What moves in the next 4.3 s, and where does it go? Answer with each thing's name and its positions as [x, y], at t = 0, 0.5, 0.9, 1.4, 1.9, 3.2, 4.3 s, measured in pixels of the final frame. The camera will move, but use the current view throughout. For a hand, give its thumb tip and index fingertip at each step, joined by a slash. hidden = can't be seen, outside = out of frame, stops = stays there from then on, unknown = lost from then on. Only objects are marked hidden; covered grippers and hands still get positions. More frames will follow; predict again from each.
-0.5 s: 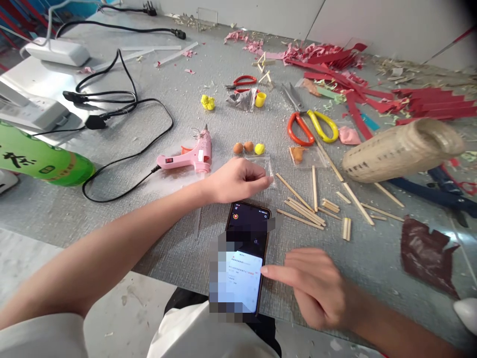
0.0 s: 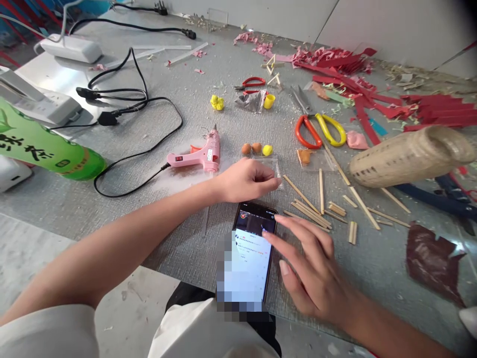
right hand: [288, 264]/[266, 238] [295, 253]/[279, 227] [298, 255]/[281, 241] [296, 259]/[278, 249] [299, 271]/[307, 286] stops

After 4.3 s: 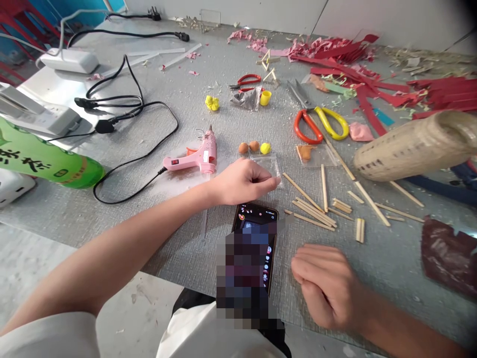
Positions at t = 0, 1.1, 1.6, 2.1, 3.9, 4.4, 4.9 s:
right hand: [299, 274]/[315, 292] [301, 275]/[308, 292] [299, 278]/[285, 279] [302, 277]/[284, 276] [305, 286]/[287, 294] [305, 290]/[294, 300] [301, 288]/[277, 282]

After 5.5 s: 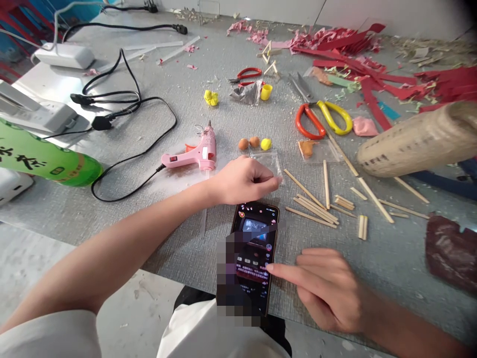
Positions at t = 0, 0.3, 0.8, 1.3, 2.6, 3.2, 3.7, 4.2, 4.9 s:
right hand: [299, 279]/[271, 268] [298, 277]/[270, 268] [293, 275]/[266, 264] [290, 285]/[260, 274] [277, 279]/[249, 260] [303, 286]/[279, 273] [288, 309]/[259, 291] [293, 287]/[265, 269] [285, 292]/[255, 272]

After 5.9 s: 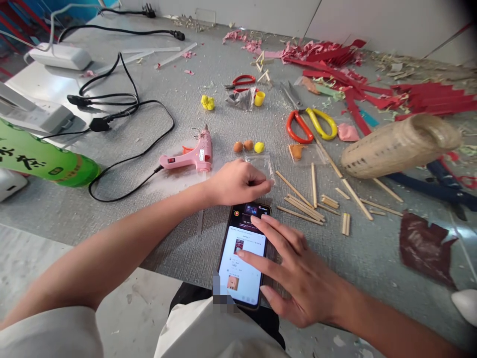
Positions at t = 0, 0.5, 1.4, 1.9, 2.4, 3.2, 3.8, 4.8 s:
right hand: [268, 282]/[243, 253] [303, 265]/[275, 253] [299, 270]/[269, 256] [299, 271]/[269, 257] [296, 278]/[268, 264] [281, 302]/[250, 279] [279, 271]/[256, 250] [282, 262]/[259, 242]

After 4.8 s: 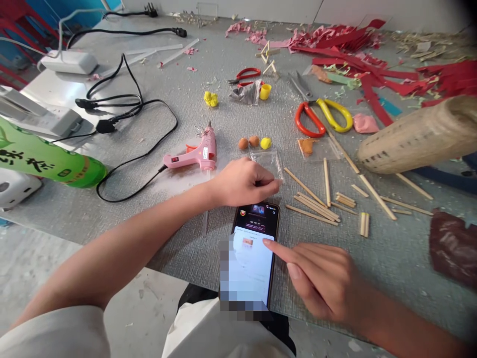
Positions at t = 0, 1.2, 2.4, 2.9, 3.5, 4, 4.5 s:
right hand: [292, 266]/[266, 244] [285, 288]/[259, 258] [297, 280]/[266, 262] [290, 291]/[259, 273] [288, 291]/[257, 272] [296, 250]/[272, 228] [300, 254]/[273, 233]

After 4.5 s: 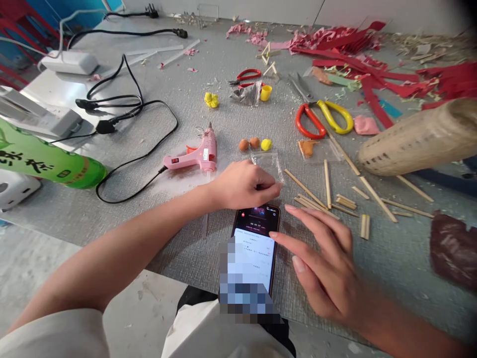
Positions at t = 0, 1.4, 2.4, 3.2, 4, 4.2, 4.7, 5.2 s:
left hand: [280, 186]/[252, 191] [280, 187]/[252, 191] [275, 189]/[251, 192] [271, 191]/[251, 192] stops
right hand: [301, 256]/[274, 235] [285, 293]/[259, 272] [294, 271]/[271, 245] [293, 265]/[273, 238] [291, 273]/[269, 250] [291, 281]/[266, 259] [291, 263]/[270, 244] [289, 282]/[264, 261]

